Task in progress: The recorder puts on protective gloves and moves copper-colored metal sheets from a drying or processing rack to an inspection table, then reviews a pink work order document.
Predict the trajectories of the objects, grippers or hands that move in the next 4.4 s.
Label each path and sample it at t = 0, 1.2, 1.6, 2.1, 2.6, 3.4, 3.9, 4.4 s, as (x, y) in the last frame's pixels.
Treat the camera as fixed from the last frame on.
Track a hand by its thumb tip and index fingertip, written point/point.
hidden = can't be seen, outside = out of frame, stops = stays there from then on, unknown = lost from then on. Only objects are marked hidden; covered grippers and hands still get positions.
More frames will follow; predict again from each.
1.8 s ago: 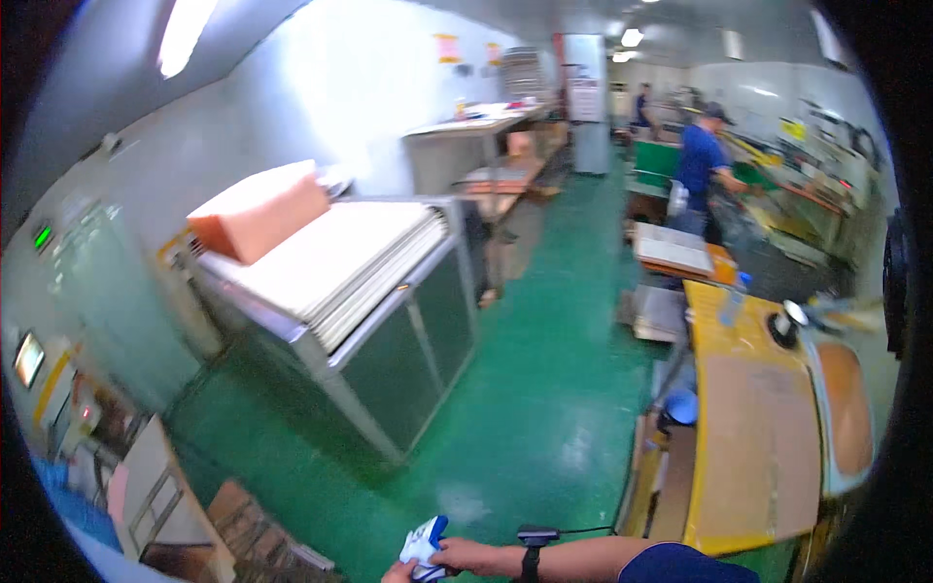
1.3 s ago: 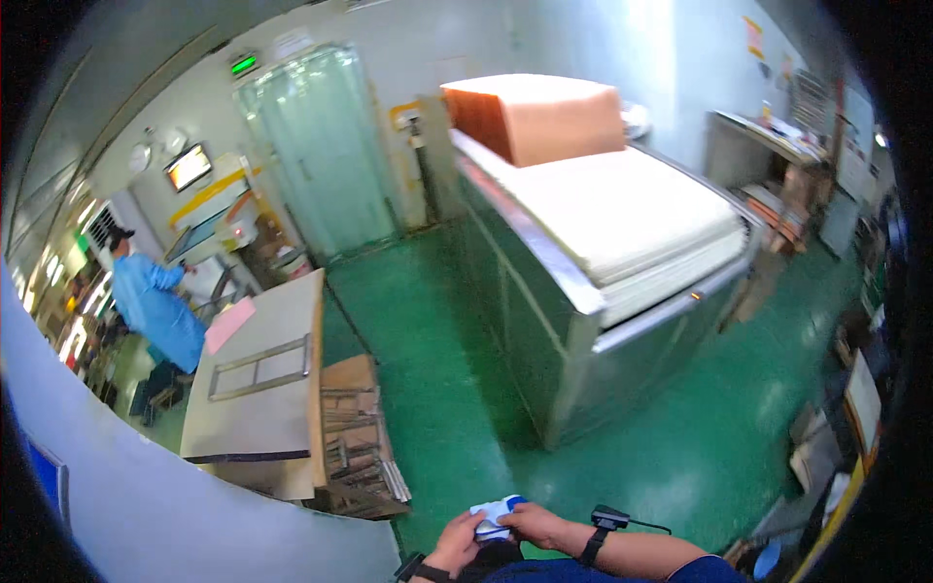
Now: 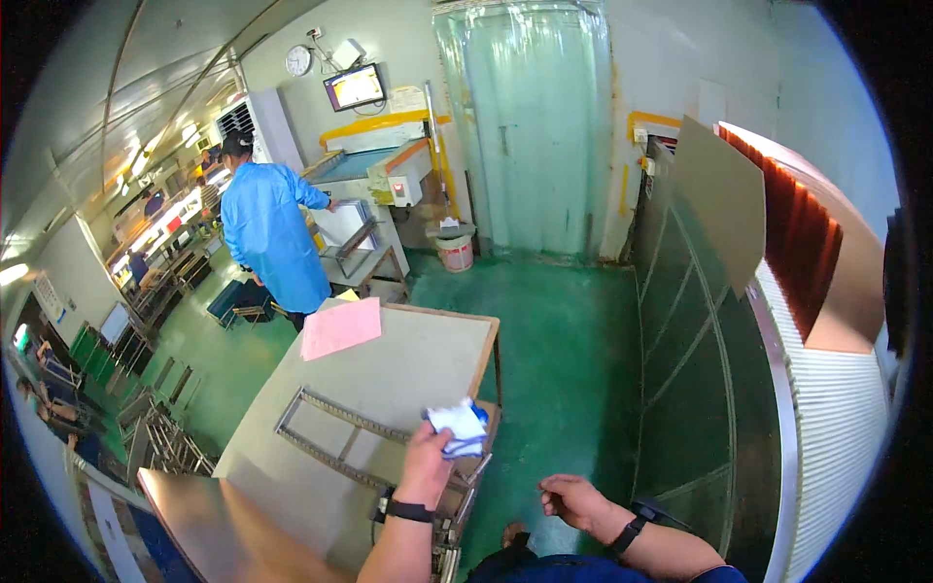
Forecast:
white and blue work glove: (456, 424) (396, 410) stops
white and blue work glove: (466, 445) (419, 372) stops
left hand: (450, 432)/(453, 416) (496, 400)/(500, 400) (437, 407)/(426, 403) (429, 410)/(424, 405) (430, 397)/(398, 389) (509, 322)/(497, 318) (566, 310)/(557, 305) (610, 302)/(606, 301)
right hand: (545, 484)/(543, 488) (541, 376)/(541, 379) (548, 367)/(550, 371) (543, 367)/(536, 367) (552, 368)/(547, 372) (563, 366)/(562, 375) (603, 350)/(604, 359) (637, 329)/(635, 338)

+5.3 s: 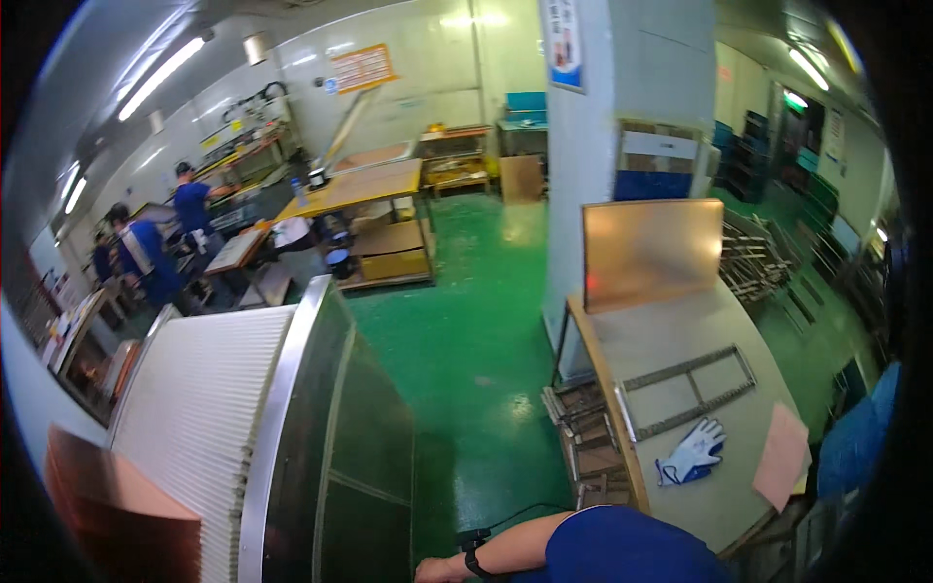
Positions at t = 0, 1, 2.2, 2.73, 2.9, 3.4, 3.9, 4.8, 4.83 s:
left hand: outside outside (444, 580)/(444, 575) unknown
right hand: outside (475, 575)/outside (497, 561)/(501, 571) (492, 558)/(495, 568) (488, 558)/(492, 567) (484, 557)/(490, 564) (483, 557)/(491, 566) (494, 551)/(498, 560) (494, 551)/(499, 559)

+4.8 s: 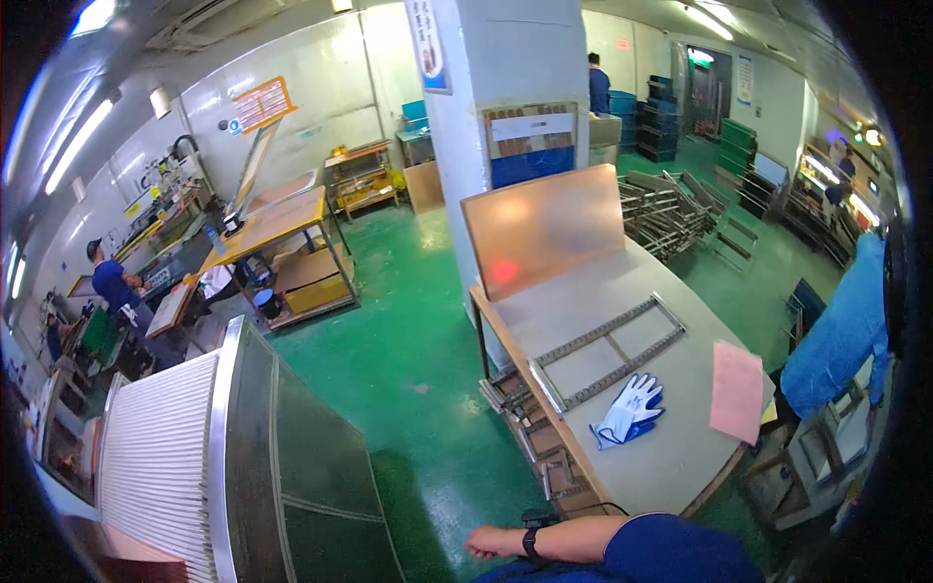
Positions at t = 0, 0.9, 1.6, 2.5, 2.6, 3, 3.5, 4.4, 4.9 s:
right hand: (462, 544)/(469, 551) (454, 559)/(462, 564) (465, 550)/(470, 552) (460, 569)/(459, 566) (462, 569)/(459, 565) (437, 581)/outside (462, 542)/(464, 544) (534, 453)/(535, 454) (494, 539)/(494, 541)

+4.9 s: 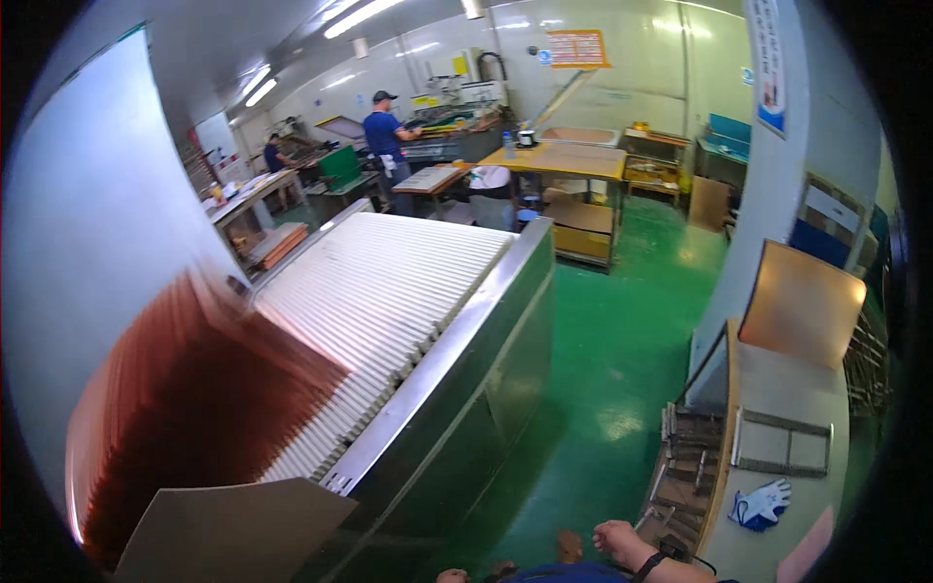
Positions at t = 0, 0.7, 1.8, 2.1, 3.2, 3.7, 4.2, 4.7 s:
white and blue work glove: (761, 501) (761, 501) (761, 501) (761, 495) (694, 440) (507, 551) (411, 578) (408, 581)
left hand: (464, 572)/(468, 574) outside (458, 554)/(461, 556) (456, 545)/(460, 546) (537, 508)/(539, 503) (498, 546)/(500, 541) (432, 575)/(424, 570) outside
right hand: (599, 530)/(598, 531) (576, 526)/(577, 530) (719, 493)/(720, 493) (734, 510)/(744, 510) (689, 458)/(687, 453) (504, 544)/(506, 533) (424, 568)/(434, 569) outside

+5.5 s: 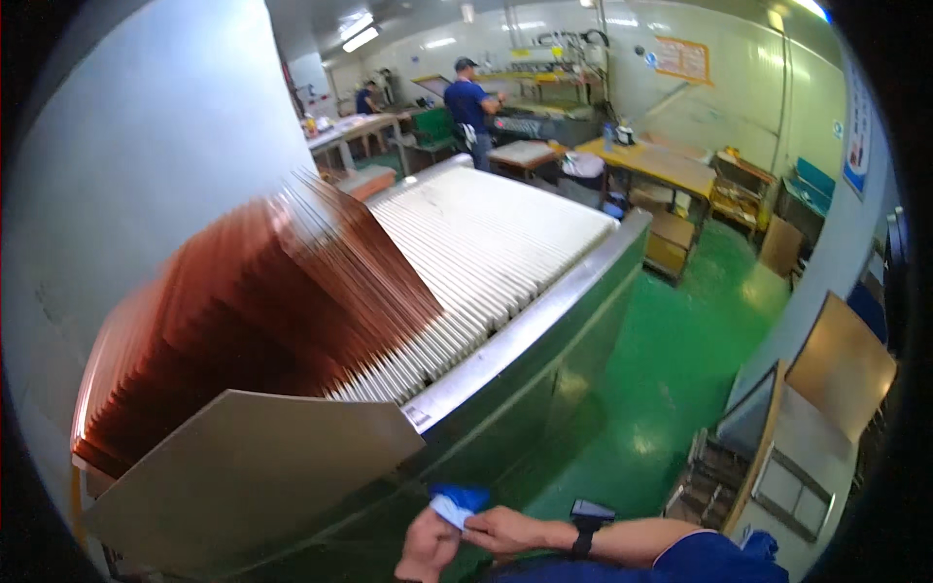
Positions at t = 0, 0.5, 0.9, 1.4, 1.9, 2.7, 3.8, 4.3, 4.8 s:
white and blue work glove: (456, 503) (552, 468) (629, 449) (625, 462) (600, 479) hidden hidden (626, 489) (622, 483)
white and blue work glove: (760, 544) (760, 544) (760, 544) (760, 544) (761, 548) (639, 501) (640, 497) (637, 510) (638, 499)
left hand: (453, 528)/(460, 495) (549, 473)/(553, 456) (633, 441)/(630, 438) (628, 432)/(638, 450) (596, 459)/(604, 476) (617, 509)/(616, 502) (618, 496)/(618, 489) stops
right hand: (465, 537)/(475, 533) (526, 536)/(532, 533) (580, 523)/(581, 520) (663, 500)/(658, 505) (733, 547)/(736, 553) (634, 506)/(630, 505) (633, 498)/(626, 493) (633, 496)/(625, 490) (637, 484)/(634, 478)

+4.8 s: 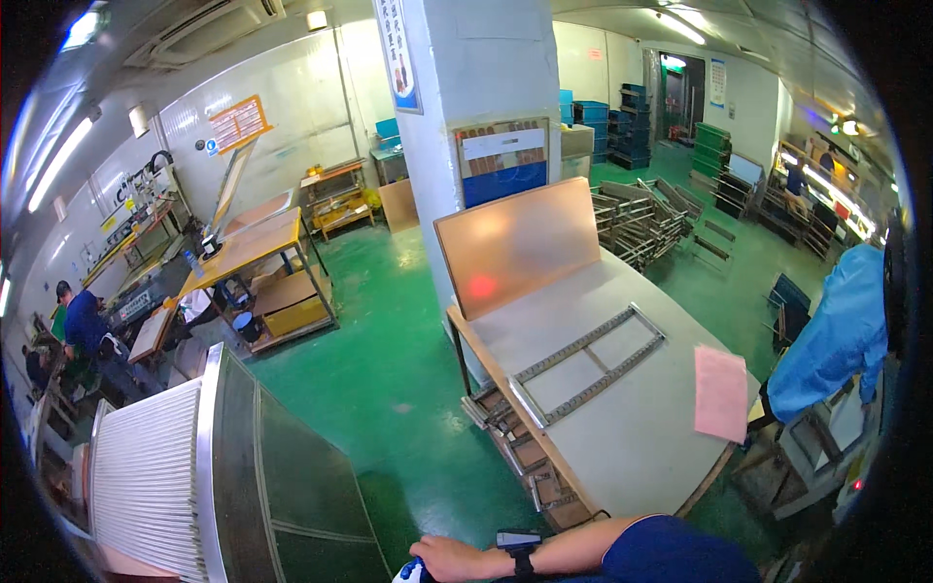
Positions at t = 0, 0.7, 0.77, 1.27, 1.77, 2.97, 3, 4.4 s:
white and blue work glove: (410, 573) hidden hidden hidden hidden (395, 570) (399, 564) (161, 536)
white and blue work glove: (437, 568) (417, 565) (420, 561) hidden hidden (341, 509) (346, 495) (109, 409)
left hand: (432, 573)/(429, 570) (424, 568)/(423, 564) (422, 568)/(421, 563) (435, 567)/(441, 576) (431, 570)/(434, 574) (424, 545)/(415, 537) (424, 541)/(415, 533) (146, 518)/(142, 517)
right hand: (424, 557)/(417, 554) (426, 562)/(431, 554) (423, 557)/(429, 549) (443, 565)/(434, 559) (442, 562)/(437, 554) (357, 501)/(339, 495) (349, 493)/(330, 486) (112, 397)/(106, 415)

